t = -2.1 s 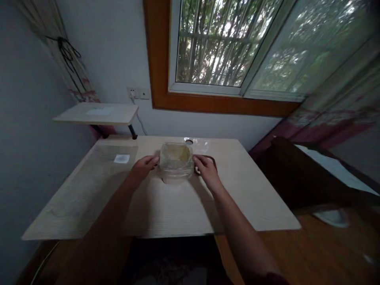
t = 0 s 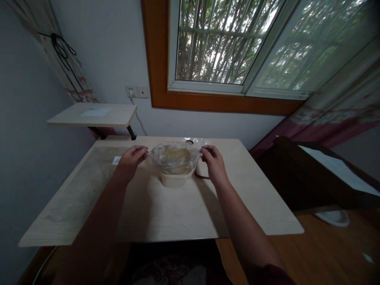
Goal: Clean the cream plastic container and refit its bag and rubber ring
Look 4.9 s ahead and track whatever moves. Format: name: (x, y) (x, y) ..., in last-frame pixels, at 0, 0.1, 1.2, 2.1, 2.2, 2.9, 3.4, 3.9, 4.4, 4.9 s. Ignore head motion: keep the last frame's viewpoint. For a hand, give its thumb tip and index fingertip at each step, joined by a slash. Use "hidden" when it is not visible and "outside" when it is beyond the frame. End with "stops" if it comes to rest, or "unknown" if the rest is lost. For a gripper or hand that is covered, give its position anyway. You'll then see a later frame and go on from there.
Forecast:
left hand: (146, 149)/(147, 149) (149, 148)/(151, 150) (156, 143)/(152, 139) (153, 146)/(155, 148) (157, 149)/(158, 150) (155, 144)/(156, 142) (156, 151)/(156, 143) (152, 148)/(152, 145) (149, 145)/(149, 142) (149, 154)/(151, 139)
right hand: (203, 149)/(203, 148) (201, 148)/(198, 149) (197, 146)/(196, 143) (198, 149)/(195, 148) (195, 150)/(191, 152) (199, 148)/(200, 146) (196, 155)/(198, 143) (203, 149)/(206, 147) (206, 146)/(209, 145) (208, 147)/(211, 146)

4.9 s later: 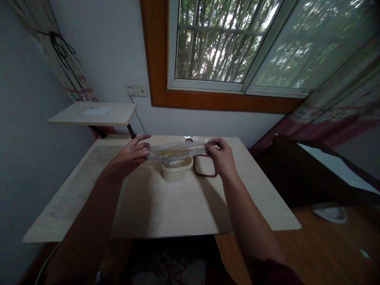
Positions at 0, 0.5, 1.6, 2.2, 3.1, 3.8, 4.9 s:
clear gray plastic trash bag: (176, 152) (176, 153) (175, 151) (173, 153) (173, 149) (166, 153) (160, 152)
left hand: (149, 152)/(150, 137) (147, 148)/(152, 146) (148, 153)/(147, 149) (142, 150)/(142, 148) (146, 137)/(142, 136) (165, 149)/(165, 133) (149, 141)/(142, 139)
right hand: (207, 145)/(210, 144) (206, 147)/(208, 145) (205, 149)/(204, 144) (212, 145)/(207, 140) (206, 139)/(203, 141) (167, 146)/(165, 137) (174, 170)/(176, 142)

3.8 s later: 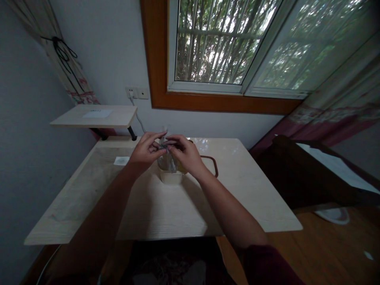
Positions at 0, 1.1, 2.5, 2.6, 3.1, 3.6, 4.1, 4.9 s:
clear gray plastic trash bag: (167, 154) (161, 153) (155, 150) (155, 150) (139, 146) (140, 164) (146, 170) (156, 178)
cream plastic container: (172, 169) (175, 164) (165, 164) (165, 164) (171, 163) (186, 157) (189, 155) (189, 154)
left hand: (166, 150)/(166, 135) (150, 142)/(143, 141) unknown
right hand: (168, 147)/(166, 139) (175, 171)/(177, 143) (181, 180)/(178, 170) (179, 181)/(176, 170) (180, 174)/(178, 171) (195, 166)/(192, 164) (202, 161)/(197, 157) (161, 189)/(162, 177)

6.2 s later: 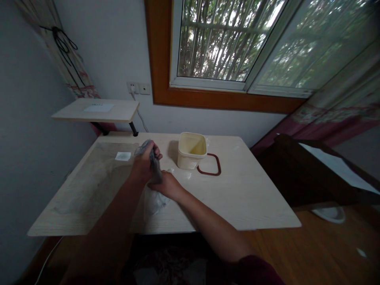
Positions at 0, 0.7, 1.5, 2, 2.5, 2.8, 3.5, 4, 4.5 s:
clear gray plastic trash bag: (155, 187) (159, 178) (164, 173) (158, 174) (150, 170) (148, 171) (142, 173) (141, 175) (138, 175)
left hand: (154, 141)/(154, 148) (134, 150)/(137, 148) (156, 182)/(158, 178) (144, 173)/(149, 168) (165, 177)/(169, 177) (161, 178)/(163, 179) (172, 183)/(170, 182) stops
right hand: (149, 186)/(152, 180) (156, 178)/(157, 181) (173, 163)/(173, 172) (185, 164)/(185, 178) (182, 166)/(180, 181) (187, 164)/(187, 181) (183, 165)/(184, 179) (186, 166)/(191, 179) (184, 168)/(189, 182)

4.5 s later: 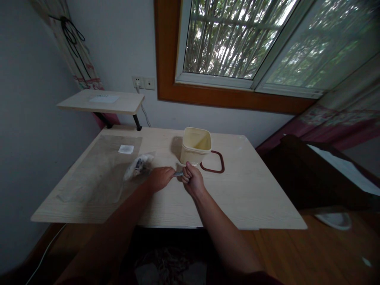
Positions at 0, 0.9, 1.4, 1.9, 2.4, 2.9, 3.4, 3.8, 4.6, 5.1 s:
clear gray plastic trash bag: (141, 167) (144, 166) (147, 166) (148, 165) (147, 166) (148, 166) (150, 165) (157, 164) (158, 175) (165, 161)
left hand: (175, 176)/(173, 177) (171, 173)/(172, 172) (173, 175)/(173, 179) (172, 174)/(171, 180) (166, 167)/(167, 172) (171, 172)/(173, 176) (172, 177)/(170, 179) (169, 176)/(170, 175) (167, 171)/(169, 168) (162, 172)/(164, 161)
right hand: (188, 162)/(192, 176) (171, 173)/(171, 168) (179, 168)/(177, 171) (188, 162)/(185, 174) (189, 165)/(187, 160) (173, 170)/(172, 168) (179, 165)/(177, 168) (177, 172)/(175, 174) (155, 184)/(160, 196) (166, 164)/(166, 171)

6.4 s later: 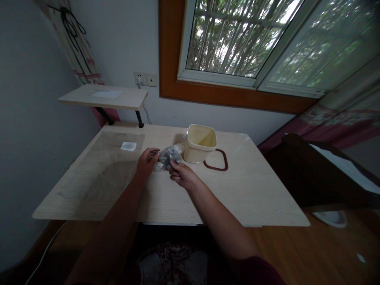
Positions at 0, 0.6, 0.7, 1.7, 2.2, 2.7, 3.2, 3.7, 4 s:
left hand: (159, 154)/(158, 152) (168, 168)/(167, 165) (168, 168)/(167, 165) (167, 170)/(165, 165) (167, 170)/(165, 167) (171, 169)/(167, 162) (165, 167)/(163, 161) (166, 168)/(163, 162) (164, 166)/(163, 162)
right hand: (171, 161)/(171, 165) (173, 163)/(174, 164) (173, 164)/(174, 164) (168, 169)/(169, 162) stops

